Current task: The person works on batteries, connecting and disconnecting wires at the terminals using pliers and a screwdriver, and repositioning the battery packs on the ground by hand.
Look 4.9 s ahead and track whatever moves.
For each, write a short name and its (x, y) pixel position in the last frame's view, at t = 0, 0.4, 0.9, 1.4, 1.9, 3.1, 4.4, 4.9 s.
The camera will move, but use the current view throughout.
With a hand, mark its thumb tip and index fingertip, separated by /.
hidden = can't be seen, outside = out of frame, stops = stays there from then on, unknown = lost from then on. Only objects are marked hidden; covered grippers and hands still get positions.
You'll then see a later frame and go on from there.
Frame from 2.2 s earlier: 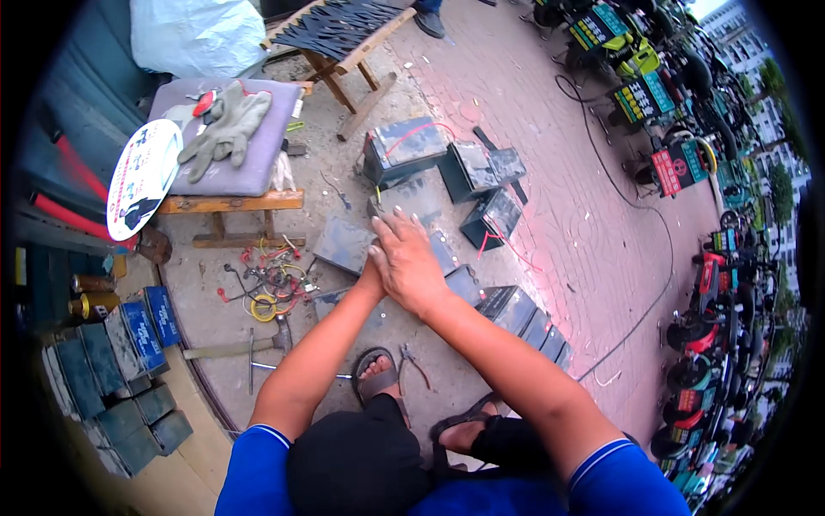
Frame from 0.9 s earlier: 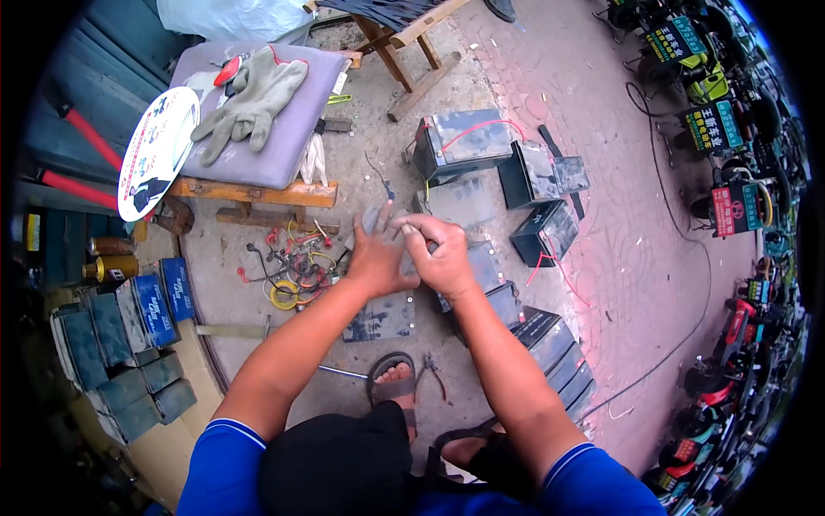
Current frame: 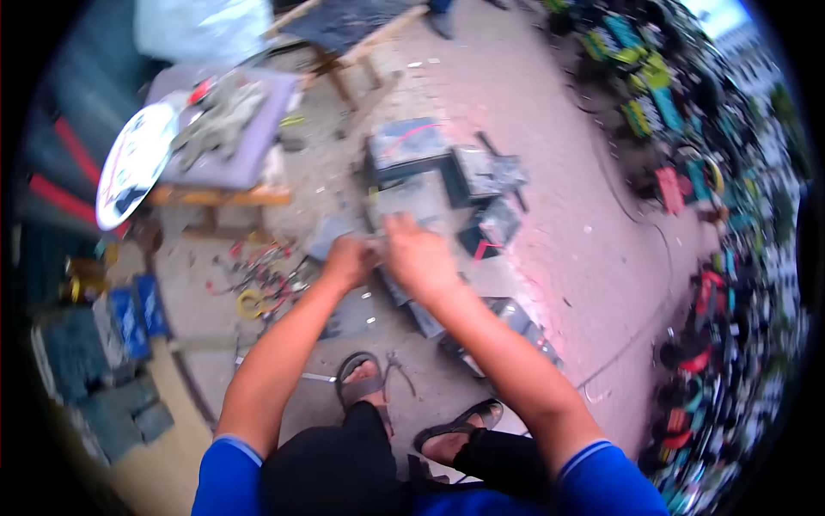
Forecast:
red-handled screwdriver: (384, 241) (380, 242) (374, 243) (368, 244) (433, 281) (553, 414) (547, 423) (543, 429)
dusty grey battery: (333, 239) (333, 239) (333, 239) (333, 239) (333, 239) (226, 269) (176, 305) (176, 305)
dusty grey battery: (351, 313) (351, 313) (351, 313) (351, 313) (351, 313) (351, 313) (198, 296) (135, 302)
left hand: (383, 253)/(380, 249) (363, 251)/(361, 236) (364, 243)/(362, 231) (366, 248)/(363, 242) (296, 267)/(286, 229) (242, 289)/(213, 285) (225, 316)/(178, 287) (173, 304)/(136, 287)
right hand: (393, 246)/(391, 225) (357, 243)/(358, 235) (360, 247)/(361, 240) (389, 251)/(380, 241) (449, 281)/(454, 271) (576, 409)/(575, 400) (562, 420)/(562, 412) (543, 432)/(548, 427)

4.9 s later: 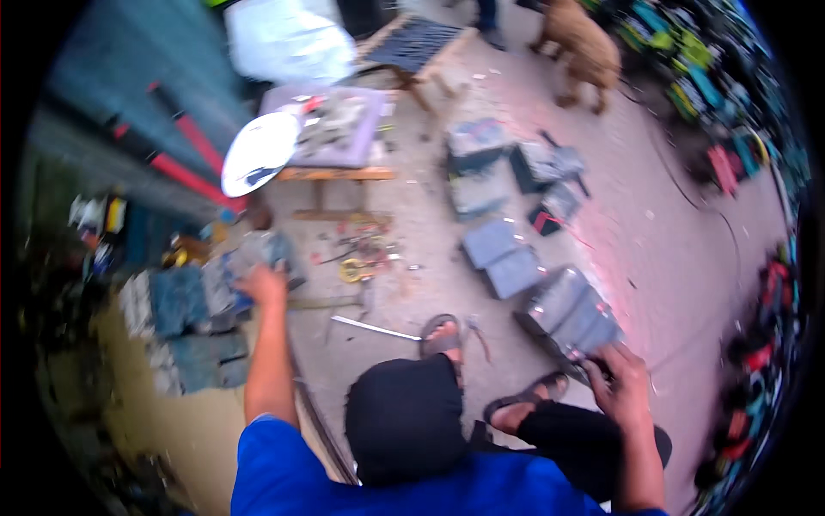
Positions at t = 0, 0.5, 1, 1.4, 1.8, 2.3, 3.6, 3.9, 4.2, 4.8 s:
red-handled screwdriver: (593, 361) (579, 365) (589, 361) (583, 356) (565, 366) (563, 371) (578, 366) (580, 357) (578, 348) (496, 294)
grey battery with blue label: (490, 243) (490, 243) (497, 243) (365, 328) (269, 349) (262, 349) stops
grey battery with blue label: (513, 272) (513, 272) (513, 272) (513, 272) (513, 272) (513, 272) (516, 272) (517, 270) (459, 284) (443, 276)
left hand: (287, 265)/(254, 250) (473, 284)/(473, 233) (482, 267)/(475, 244) (367, 340)/(351, 321) (285, 358)/(256, 356) (321, 389)/(320, 378) (502, 308)/(489, 263) (499, 295)/(495, 254) (446, 299)/(458, 260) (481, 287)/(477, 271)
right hand: (593, 366)/(597, 360) (579, 374)/(584, 362) (591, 362)/(592, 354) (591, 358)/(592, 351) (572, 366)/(574, 360) (567, 370)/(569, 363) (580, 376)/(583, 363) (577, 370)/(585, 359) (576, 354)/(584, 343) (496, 301)/(500, 291)

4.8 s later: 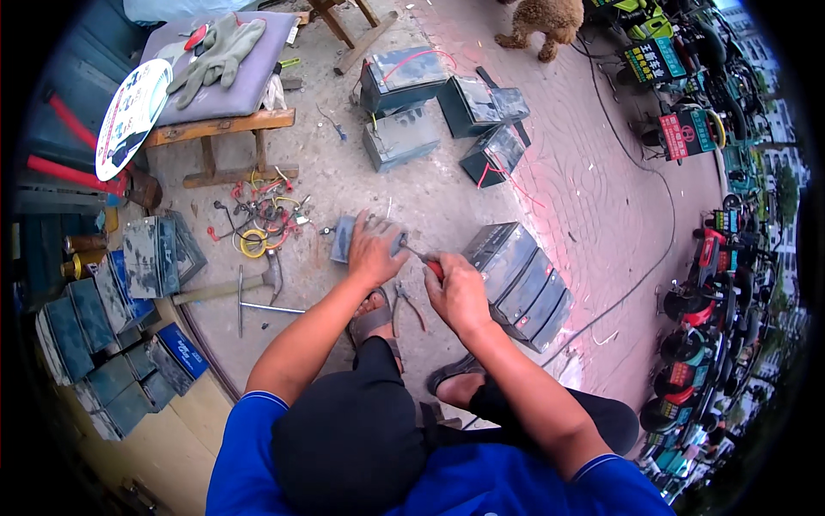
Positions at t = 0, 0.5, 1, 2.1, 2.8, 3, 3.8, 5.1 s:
red-handled screwdriver: (429, 263) (430, 260) (407, 231) (397, 271) (412, 248) (416, 245) (409, 235) (564, 277)
grey battery with blue label: (361, 241) (359, 242) (358, 242) (357, 244) (360, 242) (357, 241) (355, 242) (329, 277)
left hand: (407, 250)/(401, 230) (408, 251)/(403, 235) (412, 261)/(403, 230) (397, 259)/(396, 239) (404, 256)/(413, 240) (409, 249)/(415, 238) (402, 248)/(406, 234) (345, 306)/(294, 265)
right hand: (430, 272)/(434, 259) (434, 268)/(438, 259) (410, 224)/(410, 220) (379, 270)/(370, 257) (411, 256)/(417, 239) (411, 253)/(422, 231) (411, 251)/(408, 237) (595, 276)/(591, 265)

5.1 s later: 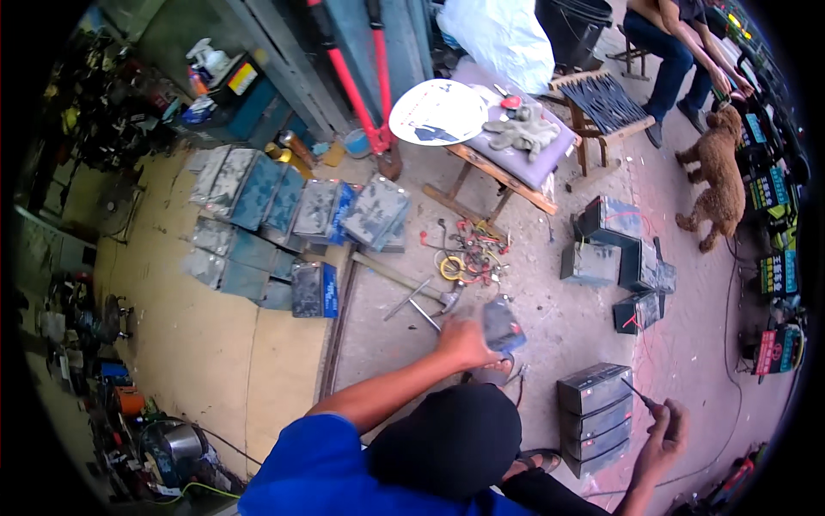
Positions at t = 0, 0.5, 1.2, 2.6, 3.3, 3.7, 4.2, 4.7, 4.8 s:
red-handled screwdriver: (648, 402) (649, 420) (659, 462) (572, 477) (537, 447) stops
red-handled pliers: (516, 385) (516, 385) (516, 385) (516, 385) (515, 390) (528, 388) (548, 385) stops
grey battery with blue label: (499, 326) (287, 281) hidden hidden hidden hidden hidden hidden hidden
dusty battery with red wire: (612, 221) (612, 221) (612, 221) (546, 324) (553, 334) stops
left hand: (492, 354)/(478, 303) (319, 299)/(287, 280) (563, 276)/(576, 247) (555, 331)/(545, 318) (520, 354)/(518, 357) (508, 356)/(504, 347) (531, 378)/(526, 366) (574, 390)/(568, 379) (576, 401)/(575, 390)
right hand: (667, 410)/(667, 402) (671, 431)/(673, 425) (660, 468)/(670, 461) (568, 488)/(574, 477) (505, 398)/(513, 392) (501, 384)/(511, 381) (551, 376)/(542, 384) (585, 382)/(568, 372) (582, 385)/(572, 376)

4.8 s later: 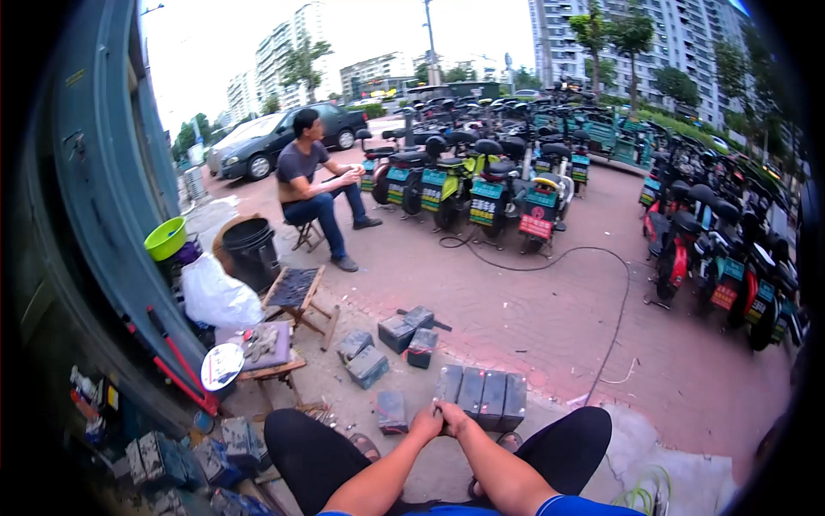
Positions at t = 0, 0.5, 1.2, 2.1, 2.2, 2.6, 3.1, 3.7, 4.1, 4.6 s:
red-handled pliers: (427, 422) (429, 418) (414, 434) (400, 436) (399, 433) (392, 433) (400, 435) stops
left hand: (438, 410)/(435, 410) (393, 417)/(389, 415) (394, 433)/(389, 435) (382, 421)/(373, 424) (384, 419)/(378, 422) (380, 412)/(383, 418) (374, 417)/(379, 421) stops
right hand: (429, 404)/(420, 409) (424, 417)/(420, 425) (411, 435)/(408, 448) (396, 440)/(389, 450) (394, 440)/(387, 448) (388, 437)/(383, 443) (391, 445)/(391, 453) stops

